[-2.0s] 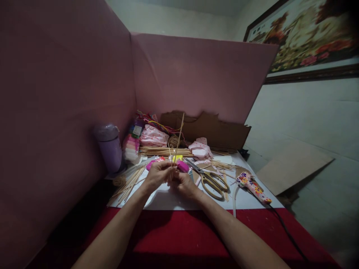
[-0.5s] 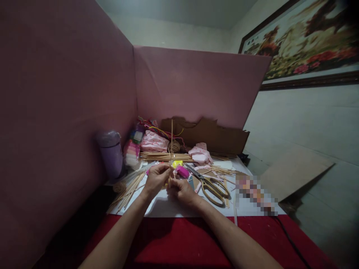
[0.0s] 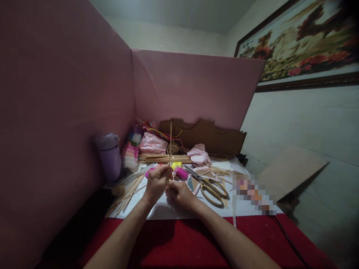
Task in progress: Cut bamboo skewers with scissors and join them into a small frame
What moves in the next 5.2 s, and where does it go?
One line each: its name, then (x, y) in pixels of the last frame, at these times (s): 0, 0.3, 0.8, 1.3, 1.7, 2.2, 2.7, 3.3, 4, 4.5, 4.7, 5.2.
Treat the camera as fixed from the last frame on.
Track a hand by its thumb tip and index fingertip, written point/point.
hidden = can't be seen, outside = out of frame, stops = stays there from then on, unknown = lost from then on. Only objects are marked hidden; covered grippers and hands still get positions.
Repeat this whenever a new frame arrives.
gold-handled scissors: (206, 185) (206, 185) (201, 183) (211, 183) (196, 187) (196, 191) (197, 193) (197, 191) (195, 190) stops
long bamboo skewer: (170, 155) (165, 156) (167, 158) (168, 162) (172, 166) (173, 180) stops
short bamboo stick: (169, 172) (173, 174) (180, 191) stops
left hand: (172, 169)/(173, 175) (168, 168)/(169, 175) (171, 169)/(171, 176) (172, 171)/(171, 176) (175, 173)/(174, 181) (178, 182)/(178, 185) (177, 182)/(178, 184) (176, 181)/(178, 183) (176, 181)/(178, 183) (176, 180)/(179, 182) (176, 181)/(178, 183) (177, 180)/(177, 186)
right hand: (170, 193)/(170, 196) (170, 191)/(167, 193) (213, 191)/(207, 185) (206, 189)/(205, 179) (195, 198)/(194, 183) (193, 197)/(193, 192) (192, 197)/(194, 192) (190, 196)/(194, 192) (188, 195)/(193, 190) (187, 195)/(195, 191) (188, 194)/(195, 191) (187, 195)/(197, 196)

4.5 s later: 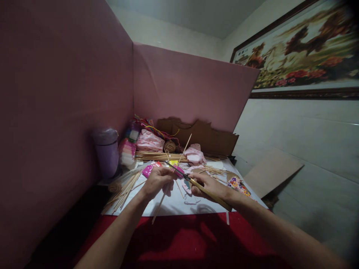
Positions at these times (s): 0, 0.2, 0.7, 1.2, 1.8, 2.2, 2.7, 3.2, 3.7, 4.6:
gold-handled scissors: (199, 186) (199, 186) (198, 186) (199, 186) (200, 187) (201, 190) (198, 192) (198, 193) (200, 179) hidden
long bamboo skewer: (172, 176) (172, 176) (172, 175) (174, 173) (174, 171) (175, 171) (175, 170) (176, 170) (174, 168) (180, 173)
left hand: (177, 177)/(179, 179) (177, 178)/(178, 180) (178, 177)/(177, 183) (178, 171)/(180, 177) (177, 173)/(179, 176) (177, 175)/(179, 178) (176, 174)/(177, 178) (175, 175)/(177, 180) (177, 168)/(176, 174) (180, 176)/(178, 180)
right hand: (188, 191)/(194, 188) (189, 190)/(194, 188) (188, 191)/(196, 193) (188, 191)/(195, 192) (190, 189)/(194, 193) (189, 193)/(196, 194) (186, 195)/(193, 191) (187, 195)/(194, 192) (202, 181)/(202, 177) (185, 174)/(184, 169)

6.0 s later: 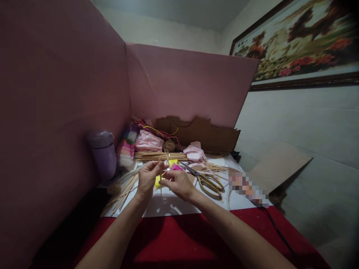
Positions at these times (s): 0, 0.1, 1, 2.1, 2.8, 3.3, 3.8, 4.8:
short bamboo stick: (168, 163) (168, 164) (170, 162) (170, 167) (172, 175) (172, 174) (170, 171) (168, 170)
right hand: (162, 180)/(163, 183) (160, 180)/(160, 185) (172, 168)/(173, 176) (177, 182)/(177, 184) (172, 177)/(171, 179) (174, 184)/(172, 182) (172, 185)/(170, 187) (171, 184)/(171, 189)

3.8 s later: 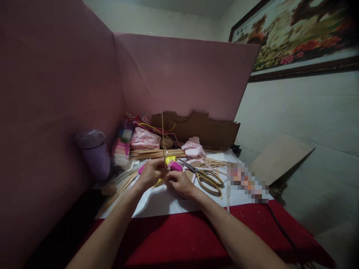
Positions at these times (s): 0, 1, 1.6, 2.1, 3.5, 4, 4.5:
gold-handled scissors: (202, 176) (202, 176) (202, 176) (196, 173) (195, 184) stops
long bamboo skewer: (164, 146) (163, 148) (161, 147) (164, 154) (173, 165) stops
left hand: (169, 171)/(167, 172) (168, 162)/(169, 168) (167, 162)/(167, 169) (168, 162)/(168, 169) (173, 169)/(173, 175) stops
right hand: (169, 183)/(167, 185) (168, 183)/(168, 188) (168, 183)/(166, 185) (206, 181)/(201, 174) (188, 191)/(190, 184) (184, 191)/(189, 187) (183, 191)/(190, 189)

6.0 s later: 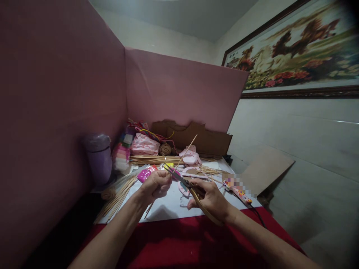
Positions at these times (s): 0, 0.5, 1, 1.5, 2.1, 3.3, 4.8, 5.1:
gold-handled scissors: (192, 191) (193, 191) (193, 193) (199, 181) hidden (203, 186) stops
long bamboo skewer: (172, 173) (174, 171) (173, 175) (169, 170) (179, 170) (175, 177) (144, 167) hidden
left hand: (174, 176)/(172, 181) (176, 172)/(175, 179) (176, 183)/(168, 184) (172, 168)/(170, 174) (178, 173)/(176, 180) (174, 177)/(169, 185) (148, 164)/(148, 168) (132, 175)/(133, 175)
right hand: (185, 207)/(186, 187) (187, 203)/(189, 188) (187, 209)/(190, 193) (202, 183)/(201, 177) (189, 172)/(186, 165) (180, 177)/(184, 181) (169, 178)/(170, 185) (176, 173)/(176, 178)

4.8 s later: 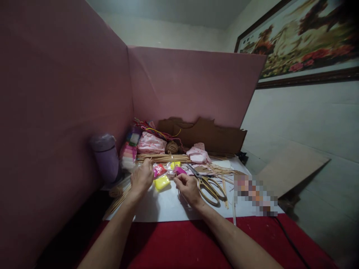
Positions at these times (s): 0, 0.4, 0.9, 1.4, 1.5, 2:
yellow clay packet: (162, 183) (162, 183) (166, 182) (174, 190) stops
left hand: (153, 163)/(153, 166) (138, 173)/(139, 173) (176, 166)/(182, 165) (172, 163)/(172, 166) (172, 161)/(173, 163) unknown
right hand: (174, 177)/(175, 185) (181, 172)/(181, 178) (195, 165)/(192, 171) (192, 165)/(191, 172) stops

